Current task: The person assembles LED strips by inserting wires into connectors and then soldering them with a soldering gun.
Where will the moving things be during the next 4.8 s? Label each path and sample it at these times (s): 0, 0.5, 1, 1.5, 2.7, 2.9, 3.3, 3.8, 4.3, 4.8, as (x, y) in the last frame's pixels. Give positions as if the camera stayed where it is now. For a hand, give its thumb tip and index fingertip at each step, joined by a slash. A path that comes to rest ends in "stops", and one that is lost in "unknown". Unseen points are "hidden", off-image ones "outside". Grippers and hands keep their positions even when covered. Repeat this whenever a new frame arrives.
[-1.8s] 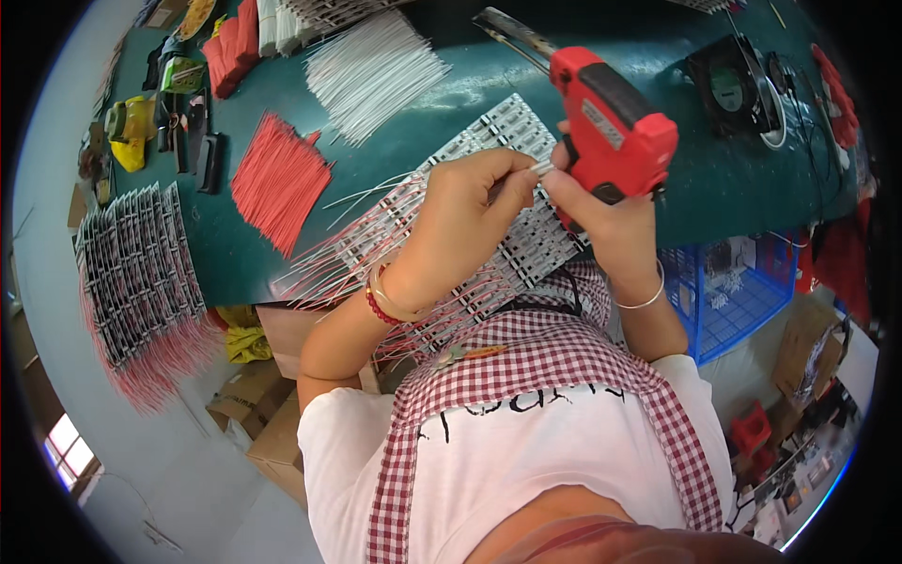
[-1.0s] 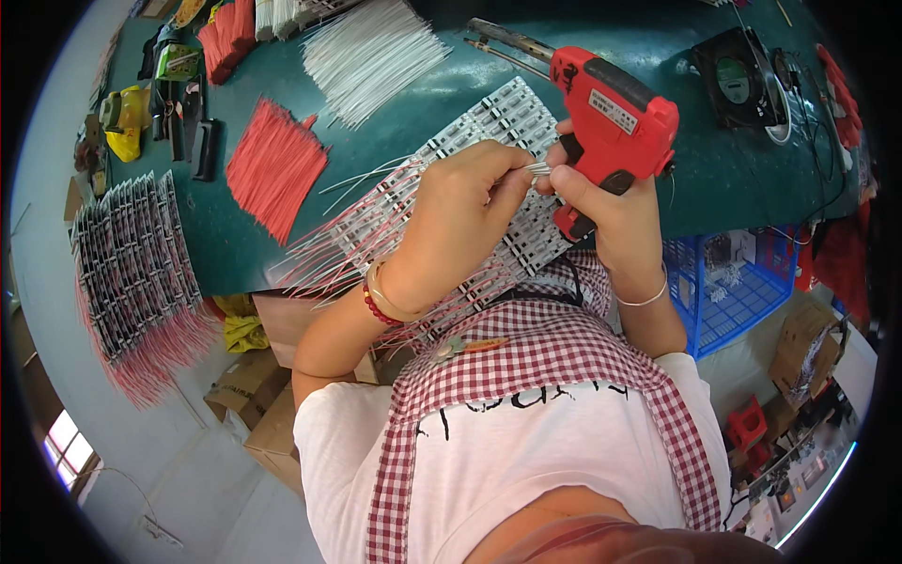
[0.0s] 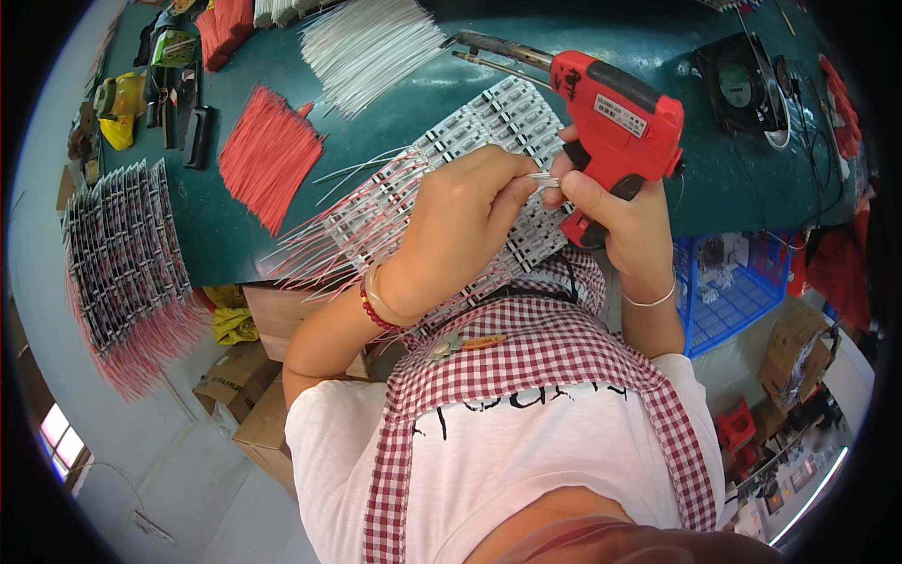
red soldering gun: (613, 116) (670, 160) (616, 174) (618, 188) (612, 185) (607, 188) (619, 188) (627, 199) (615, 208) (638, 210)
small bunch of white wires: (544, 179) (367, 151) (371, 150) stops
left hand: (527, 184)/(528, 175) (457, 143)/(468, 129) (451, 133)/(467, 112) (448, 131)/(466, 111) (446, 131)/(465, 110) (447, 131)/(466, 110) (450, 129)/(466, 109) (465, 142)/(469, 124) stops
right hand: (560, 180)/(563, 133) (638, 195)/(625, 162) (583, 219)/(592, 206) (581, 230)/(590, 202) (578, 227)/(586, 213) (576, 229)/(584, 214) (583, 233)/(593, 203) (597, 234)/(604, 203) (582, 243)/(587, 222) (604, 243)/(609, 211)

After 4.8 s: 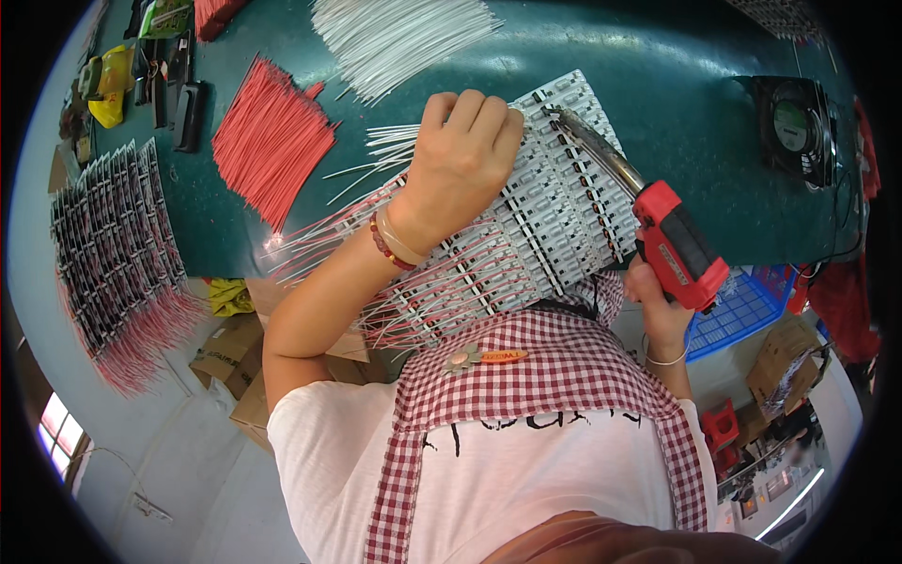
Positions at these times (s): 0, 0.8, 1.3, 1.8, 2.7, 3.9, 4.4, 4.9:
red soldering gun: (672, 237) (661, 250) (666, 254) (656, 260) (651, 260) (657, 270) (668, 273) (653, 281)
small bunch of white wires: (396, 142) (405, 161) (410, 183) (413, 180) (417, 179) (422, 191) (418, 190) (425, 206)
left hand: (501, 141)/(508, 121) (508, 159)/(517, 137) (515, 176)/(526, 152) (517, 173)/(523, 152) (514, 177)/(519, 155) (522, 181)/(539, 157) (522, 186)/(531, 160) (523, 191)/(542, 170)
right hand: (634, 266)/(642, 232) (617, 279)/(625, 267) (628, 283)/(637, 247) (618, 288)/(623, 270) (616, 286)/(623, 265) (616, 296)/(624, 274) (624, 297)/(628, 282) (614, 306)/(621, 287)

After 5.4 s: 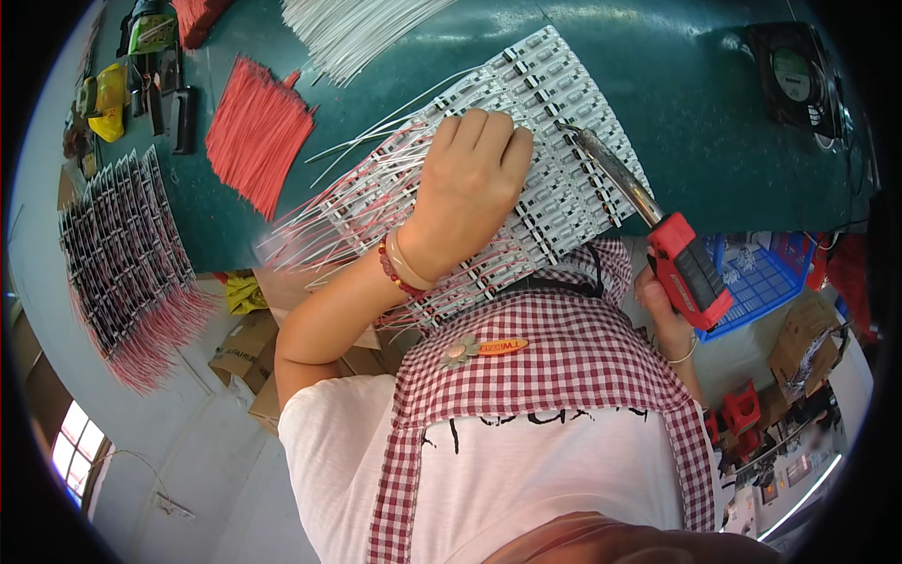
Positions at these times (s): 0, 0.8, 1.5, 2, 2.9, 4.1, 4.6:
red soldering gun: (684, 262) (673, 271) (669, 280) (681, 288) (675, 293) (669, 303) (672, 307)
small bunch of white wires: (404, 172) (420, 191) (429, 196) (425, 193) (437, 205) (447, 207) (448, 204)
left hand: (511, 166)/(519, 141) (523, 171)/(538, 147) (526, 182)/(546, 157) (528, 185)/(536, 165) (536, 194)/(553, 173) (544, 200)/(560, 185) (542, 206)/(550, 193)
right hand: (635, 285)/(639, 267) (628, 294)/(635, 274) (627, 299)/(634, 284) (635, 306)/(639, 290) (627, 313)/(633, 299) (626, 320)/(632, 309) (629, 323)/(634, 311)

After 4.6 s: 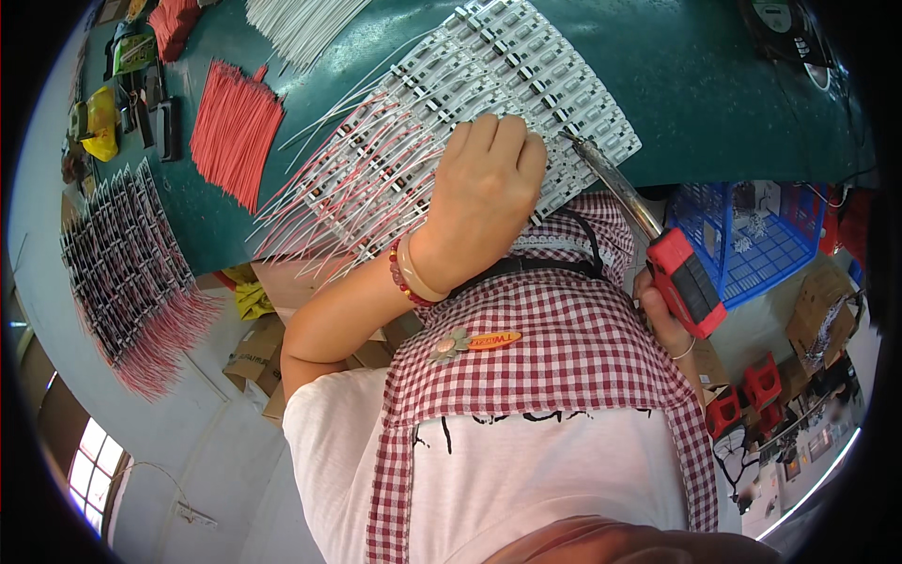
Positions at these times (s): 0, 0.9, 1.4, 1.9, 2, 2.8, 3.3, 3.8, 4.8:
red soldering gun: (681, 274) (675, 271) (672, 281) (674, 284) (675, 284) (670, 292) (697, 274) (720, 246) (705, 247)
small bunch of white wires: (420, 176) (420, 172) (426, 182) (427, 183) (428, 183) (436, 188) hidden hidden hidden
left hand: (522, 169)/(528, 154) (519, 164)/(533, 150) (527, 170)/(544, 159) (529, 176)/(536, 167) (527, 174)/(538, 162) (540, 174)/(546, 175) (481, 147)/(487, 139) outside (494, 99)/(492, 91)
right hand: (635, 295)/(639, 281) (630, 289)/(636, 277) (628, 297)/(633, 286) (629, 299)/(635, 287) (630, 300)/(635, 289) (628, 304)/(633, 293) (650, 287)/(657, 262) (680, 268)/(680, 222) (669, 268)/(665, 226)

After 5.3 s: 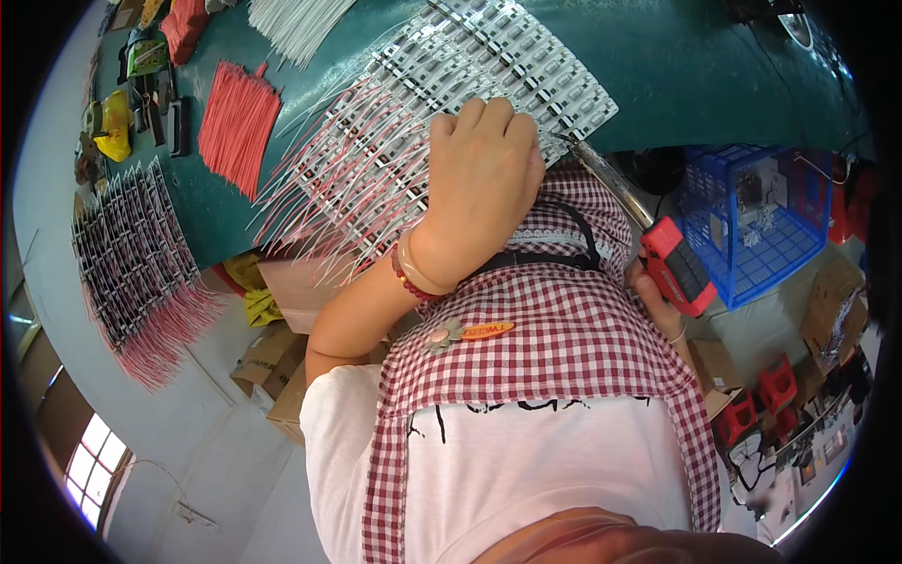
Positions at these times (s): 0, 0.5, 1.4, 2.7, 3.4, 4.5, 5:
red soldering gun: (674, 261) (673, 274) (750, 196) (793, 177) (638, 18) (647, 92) (645, 116)
small bunch of red wires: hidden hidden (273, 99) (244, 47) (565, 77) (337, 97) (340, 102)
right hand: (629, 280)/(631, 272) (628, 290)/(632, 276) (716, 218)/(707, 175) (759, 196)/(742, 142) (568, 87)/(584, 68) (615, 142)/(624, 138) (610, 164)/(618, 143)

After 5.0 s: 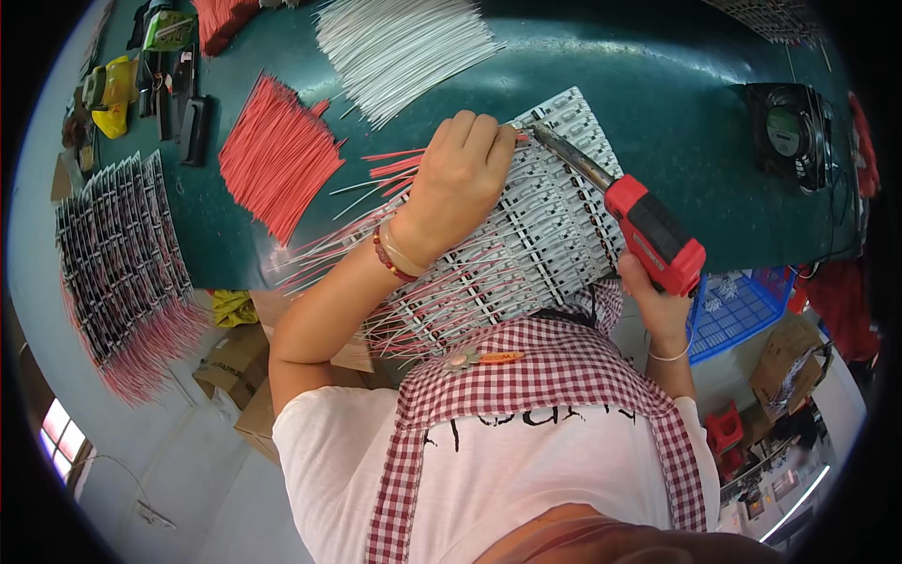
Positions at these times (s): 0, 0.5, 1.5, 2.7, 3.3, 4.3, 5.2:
red soldering gun: (648, 228) (654, 230) (693, 239) (662, 257) (645, 258) (656, 278) (650, 277)
small bunch of red wires: (400, 166) (402, 166) (405, 166) (411, 189) (410, 184) (414, 208) (413, 220)
right hand: (614, 262)/(623, 245) (615, 263)/(625, 242) (659, 272)/(654, 227) (628, 285)/(635, 248) (608, 286)/(615, 272) (621, 301)/(623, 274) (610, 300)/(613, 283)

